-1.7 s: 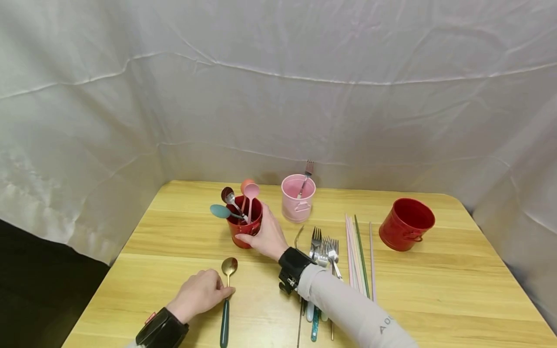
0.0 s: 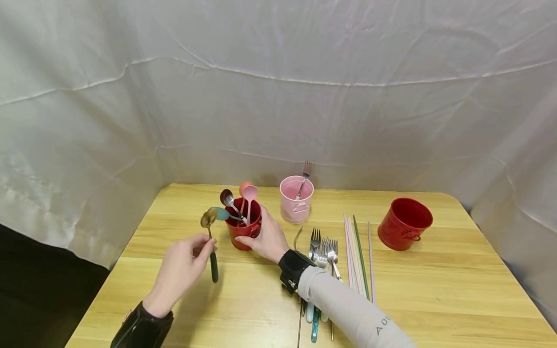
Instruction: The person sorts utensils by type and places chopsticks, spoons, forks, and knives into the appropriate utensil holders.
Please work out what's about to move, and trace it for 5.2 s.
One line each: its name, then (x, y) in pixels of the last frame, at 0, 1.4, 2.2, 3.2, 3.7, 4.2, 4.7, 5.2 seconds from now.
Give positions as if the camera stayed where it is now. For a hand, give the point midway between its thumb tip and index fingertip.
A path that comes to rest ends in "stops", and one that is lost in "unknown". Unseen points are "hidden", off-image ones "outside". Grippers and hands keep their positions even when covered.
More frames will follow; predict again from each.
gold spoon with dark green handle: (211, 246) (236, 201) hidden hidden hidden hidden hidden hidden
left hand: (218, 243) (242, 205) (232, 198) (274, 193) (294, 195) (299, 190) stops
right hand: (246, 221) (248, 220) (240, 221) (274, 227) (311, 230) (337, 247) (340, 266) (337, 270)

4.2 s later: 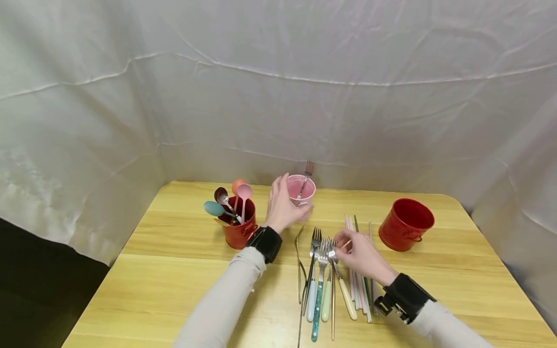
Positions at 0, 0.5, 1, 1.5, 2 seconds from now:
right hand: (338, 247) (341, 265) (338, 270) (339, 269) (343, 272)

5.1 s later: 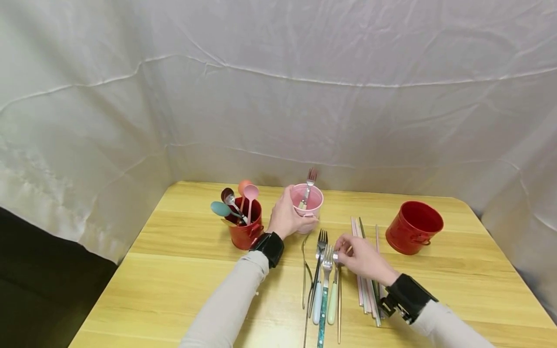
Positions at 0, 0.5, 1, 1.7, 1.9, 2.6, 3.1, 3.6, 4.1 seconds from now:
slim gold fork: (339, 291) (340, 291) (339, 291) (341, 291) (342, 290) (348, 266) (346, 241) (340, 213) (341, 181)
right hand: (339, 252) (339, 284) (338, 283) (340, 282) (341, 282) (347, 258) (346, 230) (338, 199) (342, 168)

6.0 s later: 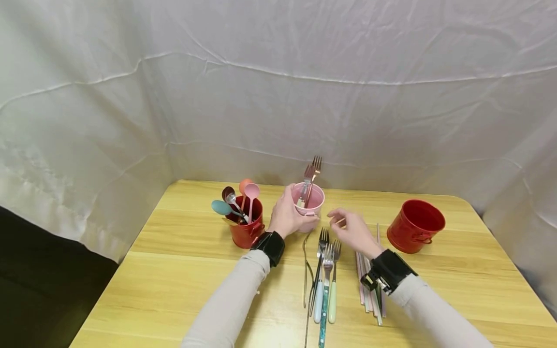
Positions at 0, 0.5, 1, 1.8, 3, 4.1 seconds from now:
fork with pale green handle: (333, 283) (333, 283) (334, 284) (337, 284) (344, 267) (341, 205)
right hand: (332, 221) (332, 255) (331, 284) (335, 284) (343, 266) (341, 200)

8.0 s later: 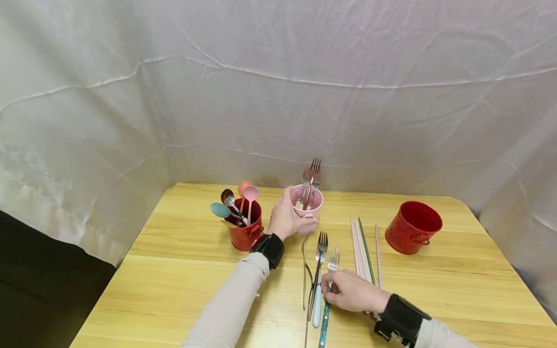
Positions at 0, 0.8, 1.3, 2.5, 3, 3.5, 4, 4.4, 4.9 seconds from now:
fork with teal patterned handle: (328, 300) (335, 287) (341, 261) (347, 217) (346, 187) (335, 172) (320, 191) stops
right hand: (325, 297) (330, 281) (334, 264) (345, 223) (343, 192) (333, 178) (326, 197) (328, 213) (325, 238)

